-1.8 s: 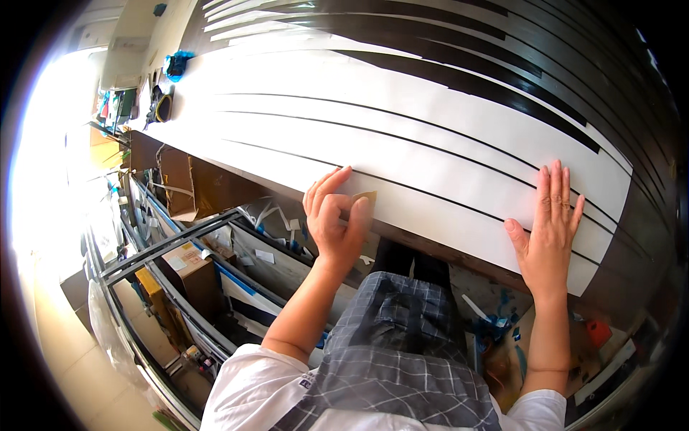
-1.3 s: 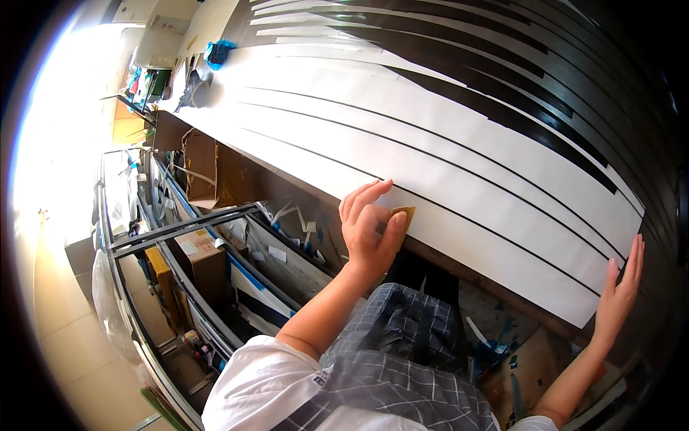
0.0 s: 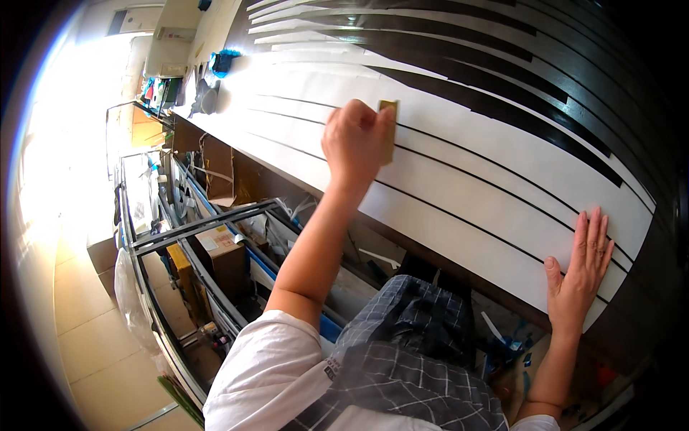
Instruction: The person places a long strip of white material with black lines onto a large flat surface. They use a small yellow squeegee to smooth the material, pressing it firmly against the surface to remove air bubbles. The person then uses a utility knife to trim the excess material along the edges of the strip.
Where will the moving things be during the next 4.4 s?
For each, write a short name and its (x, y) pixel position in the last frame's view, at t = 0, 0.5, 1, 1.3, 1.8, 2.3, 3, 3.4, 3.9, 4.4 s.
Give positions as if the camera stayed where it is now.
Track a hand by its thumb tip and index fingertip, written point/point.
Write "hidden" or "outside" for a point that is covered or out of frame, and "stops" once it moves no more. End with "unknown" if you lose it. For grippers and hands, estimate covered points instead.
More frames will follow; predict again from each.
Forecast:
small yellow squeegee: (386, 131) (385, 154) (314, 168) (309, 136) (266, 123) (270, 125) (286, 168) (342, 194) (352, 175) (405, 119)
left hand: (390, 113)/(372, 127) (383, 137)/(366, 149) (314, 164)/(305, 170) (308, 133)/(298, 142) (265, 114)/(260, 127) (272, 114)/(265, 128) (283, 162)/(278, 174) (346, 191)/(328, 193) (350, 170)/(339, 171) (406, 117)/(387, 126)
right hand: (548, 255)/(584, 212) (551, 251)/(586, 211) (492, 240)/(540, 192) (466, 223)/(513, 181) unknown

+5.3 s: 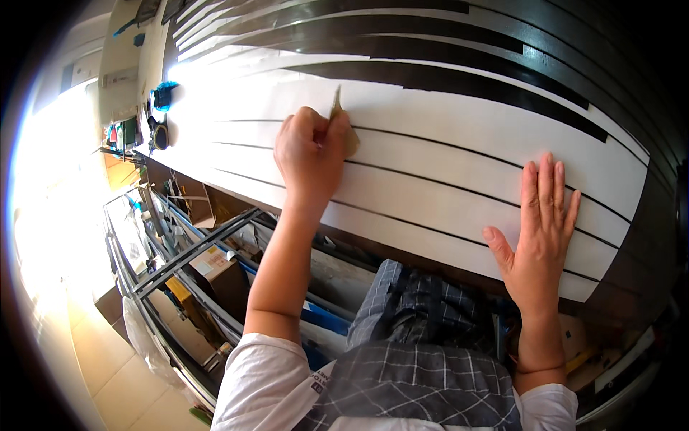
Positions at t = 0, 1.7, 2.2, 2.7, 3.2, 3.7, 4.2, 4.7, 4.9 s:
small yellow squeegee: (342, 122) (313, 119) (301, 119) (303, 120) (343, 124) (346, 124) (324, 128) (312, 124) (307, 123)
left hand: (343, 118)/(324, 138) (319, 115)/(303, 135) (305, 112)/(296, 135) (311, 111)/(297, 136) (336, 116)/(319, 135) (342, 118)/(322, 137) (326, 121)/(312, 144) (316, 121)/(303, 138) (315, 119)/(305, 135)

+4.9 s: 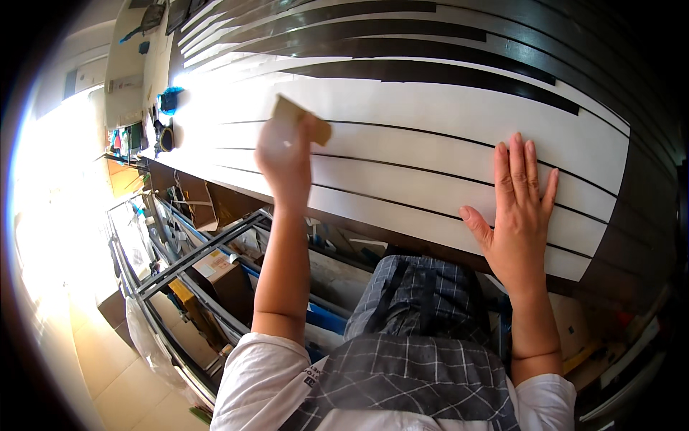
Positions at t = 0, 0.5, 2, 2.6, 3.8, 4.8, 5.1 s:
small yellow squeegee: (303, 120) (330, 123) (371, 173) (341, 106) (351, 106) (355, 111) (364, 112)
left hand: (309, 116)/(300, 131) (330, 118)/(313, 138) (362, 188)/(359, 171) (306, 166)/(290, 123) stops
right hand: (467, 205)/(502, 145) (466, 207)/(499, 146) (396, 189)/(400, 186) (354, 124)/(357, 136) (357, 118)/(358, 135) (353, 121)/(354, 140) (359, 120)/(360, 140)

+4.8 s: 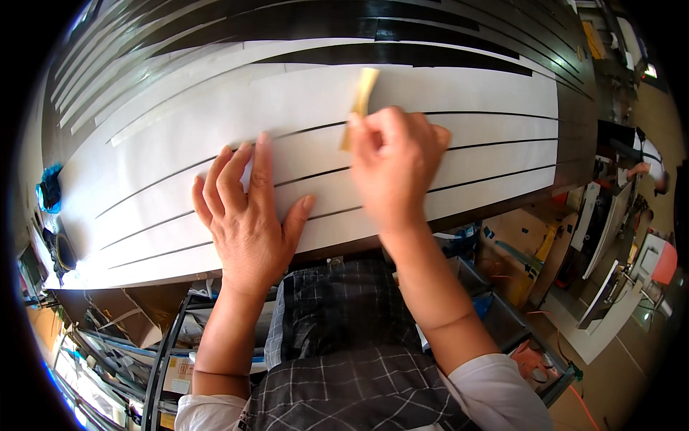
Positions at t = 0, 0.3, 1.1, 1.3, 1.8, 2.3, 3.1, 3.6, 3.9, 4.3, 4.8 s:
small yellow squeegee: (361, 106) (375, 105) (386, 102) (346, 104) (357, 105) (378, 103) (364, 104) (276, 180) (274, 226) (383, 119) (344, 114)
left hand: (301, 197)/(264, 141) (301, 197)/(263, 140) (290, 200)/(260, 136) (293, 200)/(262, 136) (294, 201)/(260, 137) (295, 199)/(262, 135) (293, 196)/(262, 133) (236, 213)/(204, 167) (283, 230)/(267, 230) (379, 128)/(369, 141) (334, 117)/(324, 143)
right hand: (355, 120)/(372, 140) (365, 116)/(382, 138) (373, 112)/(389, 134) (355, 116)/(370, 137) (357, 115)/(371, 134) (364, 113)/(381, 135) (366, 112)/(382, 133) (297, 201)/(313, 209) (403, 198)/(405, 175) (507, 133)/(523, 91) (506, 134)/(524, 87)

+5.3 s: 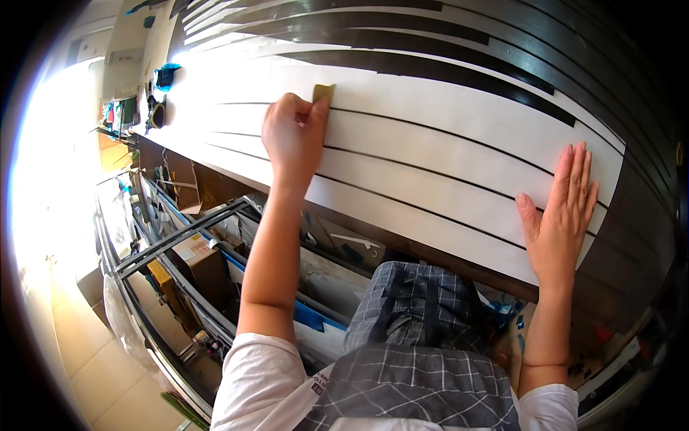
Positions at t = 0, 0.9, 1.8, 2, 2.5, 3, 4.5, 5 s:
small yellow squeegee: (322, 108) (278, 101) (271, 155) (279, 160) (289, 167) (291, 164) (283, 151) (284, 150)
left hand: (322, 103)/(308, 117) (278, 100)/(275, 115) (262, 151)/(267, 162) (268, 153)/(273, 166) (281, 164)/(280, 173) (284, 162)/(283, 171) (271, 144)/(269, 150) (271, 144)/(269, 149)

